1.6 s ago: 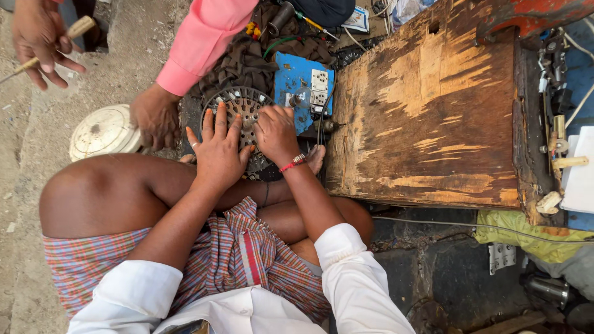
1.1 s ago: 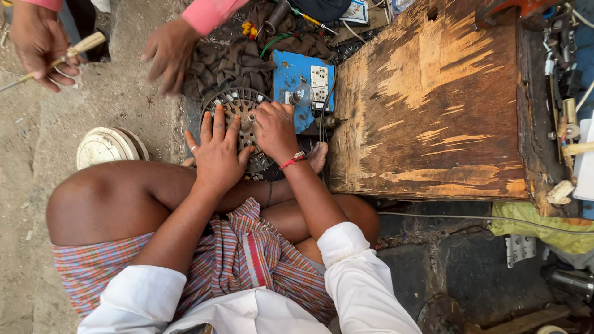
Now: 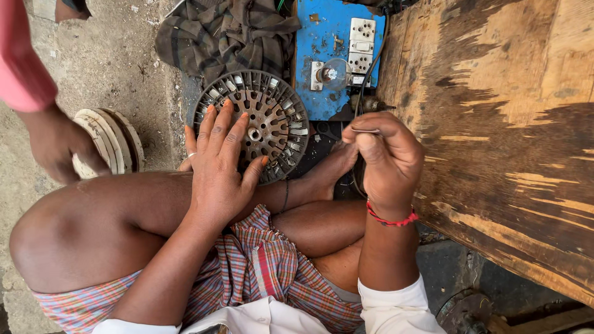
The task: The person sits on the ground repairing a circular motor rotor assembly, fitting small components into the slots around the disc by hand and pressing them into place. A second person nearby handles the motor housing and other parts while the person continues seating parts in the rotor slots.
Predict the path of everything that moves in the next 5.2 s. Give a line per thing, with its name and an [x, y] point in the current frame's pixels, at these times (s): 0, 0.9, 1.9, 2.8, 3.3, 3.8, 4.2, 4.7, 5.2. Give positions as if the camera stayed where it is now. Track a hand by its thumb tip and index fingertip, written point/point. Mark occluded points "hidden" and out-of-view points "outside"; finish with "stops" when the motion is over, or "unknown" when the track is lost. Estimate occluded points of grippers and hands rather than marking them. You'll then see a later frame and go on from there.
small thin dark strip: [365, 131] [294, 103] [283, 107] hidden hidden hidden hidden hidden [290, 96]
left hand: [263, 162]/[245, 117] [263, 125]/[256, 110] [266, 126]/[259, 91] stops
right hand: [361, 136]/[357, 131] [295, 108]/[295, 103] [283, 112]/[286, 105] [287, 108]/[290, 103] [286, 107]/[291, 103] [285, 110]/[289, 105] [286, 106]/[292, 103] [286, 108]/[291, 105] [288, 103]/[291, 101]

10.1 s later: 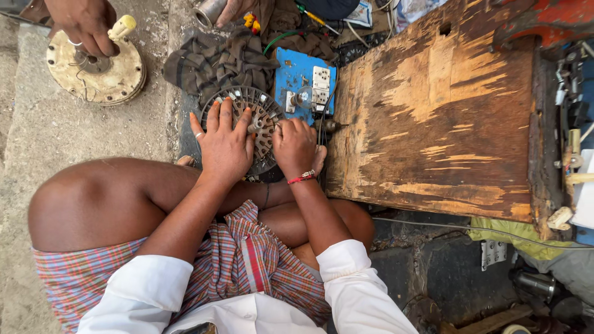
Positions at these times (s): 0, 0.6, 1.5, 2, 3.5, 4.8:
right hand: [275, 127]/[278, 124] [269, 130]/[272, 126] [262, 126]/[266, 124] [266, 123]/[269, 125] [270, 116]/[271, 113] [266, 119]/[269, 115]

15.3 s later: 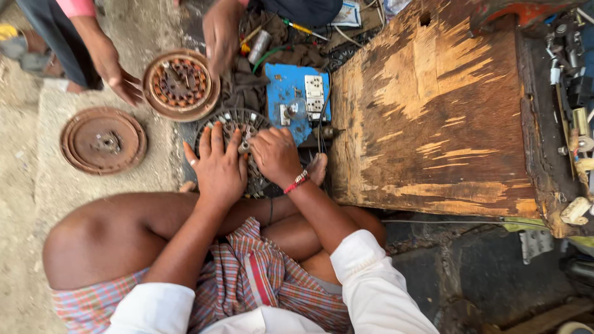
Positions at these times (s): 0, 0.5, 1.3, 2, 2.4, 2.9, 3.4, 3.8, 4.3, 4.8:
right hand: [249, 140]/[250, 137] [249, 141]/[251, 139] [258, 144]/[260, 142] [258, 138]/[262, 138] stops

